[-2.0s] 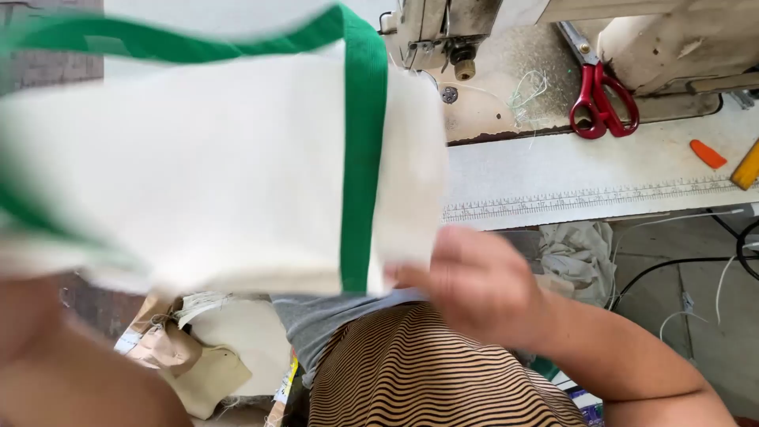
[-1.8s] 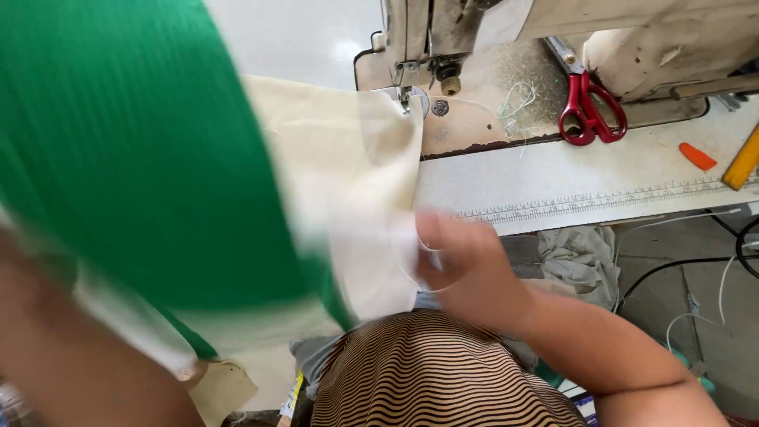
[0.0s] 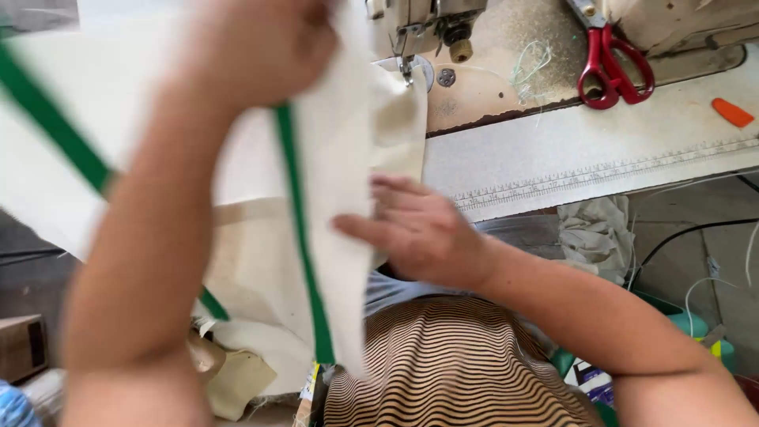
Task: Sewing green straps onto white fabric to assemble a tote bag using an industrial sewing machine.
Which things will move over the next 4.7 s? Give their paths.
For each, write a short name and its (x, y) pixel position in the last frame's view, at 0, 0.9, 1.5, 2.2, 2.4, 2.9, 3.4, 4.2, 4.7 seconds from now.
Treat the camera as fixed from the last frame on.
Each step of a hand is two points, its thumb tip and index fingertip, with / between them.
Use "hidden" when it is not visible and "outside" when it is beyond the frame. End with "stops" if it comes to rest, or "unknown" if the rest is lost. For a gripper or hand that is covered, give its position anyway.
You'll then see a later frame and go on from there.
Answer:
white tote bag panel with green straps: (202, 154) (276, 214) (279, 199) (289, 188) (301, 217) (299, 214) (301, 199) (302, 189) (297, 194)
cream fabric panel: (261, 255) (261, 255) (261, 255) (194, 75) (250, 108) (256, 109) (262, 84) stops
right hand: (364, 232)/(340, 224) (424, 195)/(394, 170) (471, 78)/(476, 75) (392, 192)/(387, 183) (413, 229)/(406, 243) (414, 252)/(403, 252) (423, 245)/(410, 247) (430, 240)/(418, 249) (507, 214)/(494, 201)

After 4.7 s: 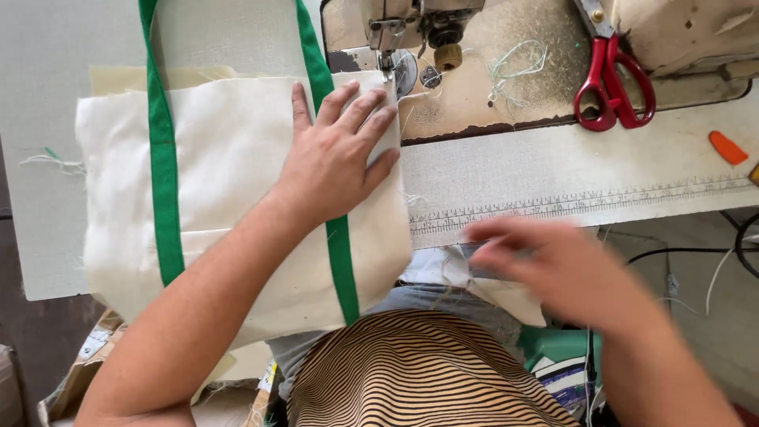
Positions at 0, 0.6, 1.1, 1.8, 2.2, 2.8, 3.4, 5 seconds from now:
white tote bag panel with green straps: (247, 208) (245, 197) (256, 198) (250, 195) (252, 197) (244, 191) (235, 118) (209, 100)
left hand: (401, 151)/(394, 105) (397, 141)/(397, 94) (169, 253)/(95, 219) (118, 249)/(67, 221) (348, 270)/(338, 228) (392, 245)/(384, 172) (382, 172)/(376, 103) unknown
right hand: (485, 249)/(472, 230) (521, 248)/(502, 245) (389, 300)/(383, 278) (393, 288)/(380, 280) (394, 298)/(383, 280) (398, 268)/(403, 231) (387, 200)/(395, 158) unknown

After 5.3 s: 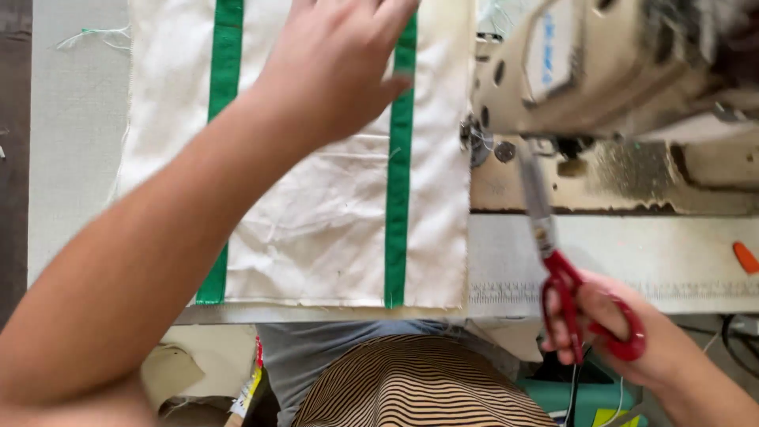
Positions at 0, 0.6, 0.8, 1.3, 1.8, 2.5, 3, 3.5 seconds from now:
white tote bag panel with green straps: (302, 125) (312, 144) (317, 147) (312, 139) (316, 147) (320, 152) (321, 150) (313, 118)
red-handled scissors: (560, 270) (586, 177) (591, 173) stops
left hand: (407, 78)/outside (436, 300)/(424, 302) (440, 317)/(442, 301) (246, 309)/(198, 274) (441, 325)/(440, 314) (460, 312)/(456, 306) (454, 300)/(446, 295) (436, 278)/(433, 275)
right hand: (584, 286)/(550, 316) (569, 224)/(604, 188) (514, 275)/(515, 250) (437, 305)/(447, 307) (469, 322)/(471, 314) (476, 310)/(484, 292) (475, 302)/(469, 294) (465, 276)/(460, 266)

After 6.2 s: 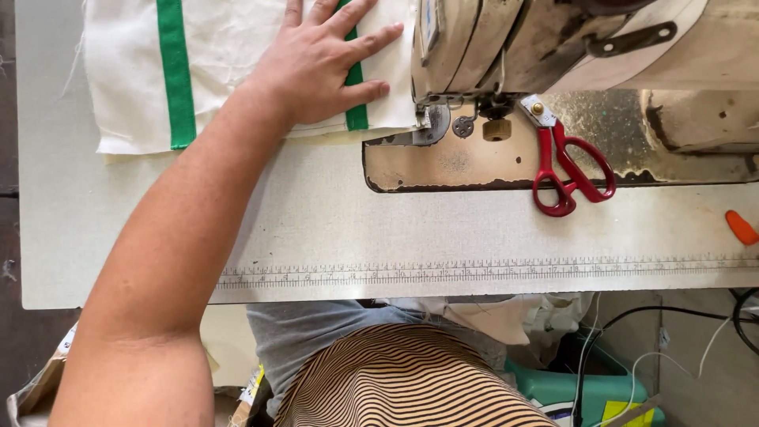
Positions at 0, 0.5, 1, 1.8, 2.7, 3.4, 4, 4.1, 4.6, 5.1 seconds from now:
white tote bag panel with green straps: (243, 36) (234, 41) (225, 196) (294, 248) (271, 224) (266, 206) (266, 176) (268, 167) (272, 179) (275, 184)
left hand: (392, 87)/(403, 24) (392, 92)/(398, 27) (290, 186)/(249, 133) (136, 192)/(124, 152) (407, 222)/(412, 184) (410, 218)/(414, 169) (416, 176)/(412, 125) (419, 161)/(411, 113) outside/(94, 208) (85, 278)/(10, 285)

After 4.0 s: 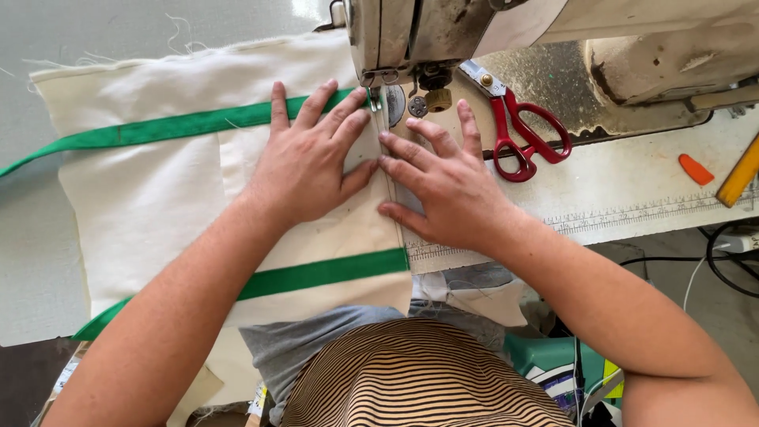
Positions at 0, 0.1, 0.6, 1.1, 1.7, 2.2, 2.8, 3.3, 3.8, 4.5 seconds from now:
white tote bag panel with green straps: (223, 184) (223, 175) (231, 187) (235, 191) (219, 162) (211, 126) (217, 137) (215, 122) (213, 81) (208, 87)
left hand: (376, 164)/(366, 114) (377, 150)/(364, 103) outside/(57, 241) (52, 312)/outside (328, 204)/(290, 169) (316, 152)/(281, 111) (381, 225)/(381, 172) (376, 219)/(376, 159) (374, 168)/(363, 109) (382, 177)/(363, 131)
right hand: (376, 208)/(380, 159) (374, 195)/(380, 149) (377, 194)/(378, 143) (380, 197)/(380, 149) (384, 246)/(389, 214) (375, 199)/(375, 162) (394, 282)/(393, 245) (395, 277)/(393, 243) (388, 225)/(386, 193) (383, 228)/(384, 200)

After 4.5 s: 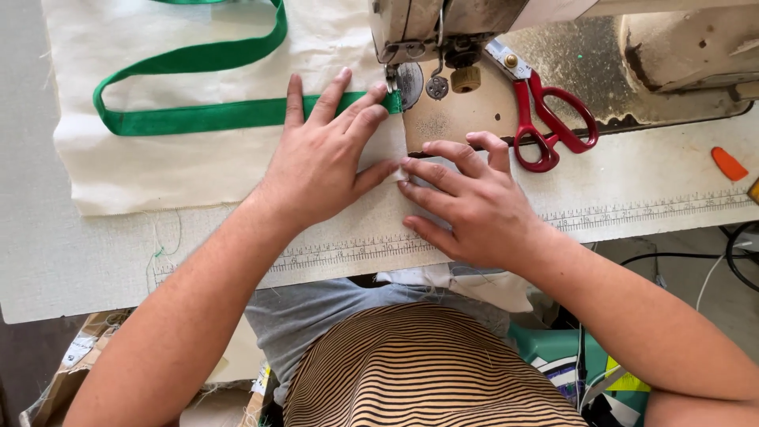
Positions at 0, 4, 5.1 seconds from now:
white tote bag panel with green straps: (219, 59) outside (242, 240)
left hand: (400, 162)/(381, 112) (215, 23)/outside (382, 211)/(372, 140)
right hand: (401, 216)/(402, 187) (725, 271)/(676, 236) (397, 305)/(380, 295)

